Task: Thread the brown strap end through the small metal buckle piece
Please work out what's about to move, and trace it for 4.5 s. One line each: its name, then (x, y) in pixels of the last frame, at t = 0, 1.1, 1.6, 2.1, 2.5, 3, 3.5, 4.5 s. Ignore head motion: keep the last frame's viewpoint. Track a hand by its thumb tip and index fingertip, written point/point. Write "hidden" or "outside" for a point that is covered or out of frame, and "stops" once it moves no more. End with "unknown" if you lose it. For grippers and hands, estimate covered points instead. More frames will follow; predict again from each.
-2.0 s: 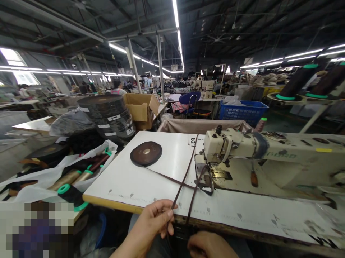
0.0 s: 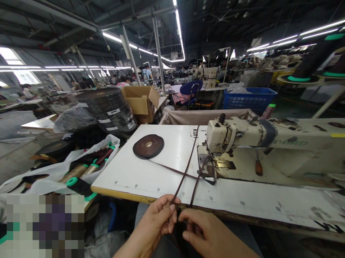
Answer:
long brown strap: (180, 187) (185, 185) (180, 184) (189, 186) (189, 187) (184, 186) (184, 187) (187, 186)
purple-handled thread snips: hidden (186, 202) (194, 204) (197, 203) (194, 205) (201, 203) (195, 207) (189, 208)
left hand: (177, 202)/(179, 201) (184, 211)/(183, 197) (178, 203)/(180, 201) (187, 214)/(186, 215) (187, 206)/(187, 214) (183, 205)/(181, 205) (184, 209)/(182, 208) (185, 212)/(183, 213)
right hand: (190, 236)/(184, 232) (193, 203)/(188, 207) (193, 204)/(195, 212) (187, 202)/(187, 208) (189, 207)/(189, 213) (193, 201)/(193, 204) (194, 208)/(193, 212) (193, 208)/(194, 219)

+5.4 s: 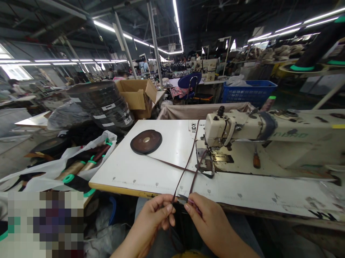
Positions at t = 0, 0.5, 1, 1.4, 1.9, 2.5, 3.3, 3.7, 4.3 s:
long brown strap: (180, 181) (180, 182) (181, 183) (181, 182) (186, 182) stops
purple-handled thread snips: (187, 201) (186, 202) (186, 202) (185, 203) (189, 205) (187, 201) (193, 201) (199, 205) (187, 205)
left hand: (175, 204)/(176, 199) (175, 205)/(177, 197) (177, 205)/(179, 199) (177, 205)/(179, 199) (182, 210)/(183, 204) (185, 210)/(186, 203) (188, 209)/(190, 204) (186, 211)/(190, 200) (185, 206)/(188, 202)
right hand: (189, 203)/(190, 210) (190, 204)/(189, 210) (191, 205)/(189, 210) (192, 205)/(190, 211) (185, 204)/(190, 213) (189, 199)/(192, 212) (185, 199)/(194, 210) (196, 196)/(197, 209) (191, 199)/(193, 213)

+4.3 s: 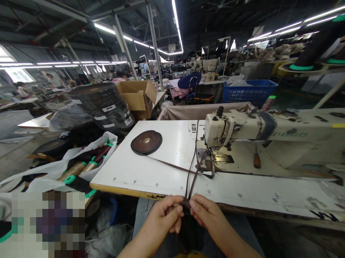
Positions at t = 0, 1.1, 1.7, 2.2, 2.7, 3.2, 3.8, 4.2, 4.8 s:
purple-handled thread snips: (187, 205) (191, 203) (191, 203) (188, 208) (188, 209) (188, 205) (194, 200) (200, 187) (193, 202)
left hand: (185, 206)/(187, 203) (185, 215)/(182, 216) (183, 216)/(180, 216) (184, 216)/(183, 217) (185, 218)/(183, 220) (187, 219)/(183, 220) (188, 218)/(191, 214) (188, 224)/(189, 205) (182, 209)/(184, 204)
right hand: (191, 199)/(193, 213) (191, 204)/(194, 211) (193, 203)/(192, 207) (196, 205)/(191, 206) (194, 205)/(192, 209) (196, 204)/(194, 208) (186, 199)/(188, 209) (192, 188)/(191, 191) (192, 201)/(192, 204)

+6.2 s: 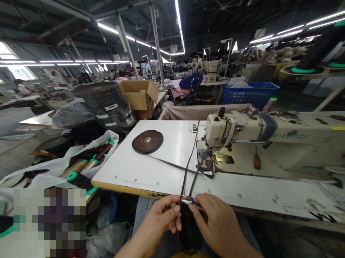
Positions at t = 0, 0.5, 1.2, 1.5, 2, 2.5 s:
purple-handled thread snips: (192, 202) (192, 203) (191, 204) (199, 200) (193, 205) (198, 201)
right hand: (196, 202)/(195, 205) (195, 203)/(194, 205) (190, 200)/(194, 213) (194, 198)/(199, 209) (193, 205)/(196, 213) (195, 199)/(200, 211)

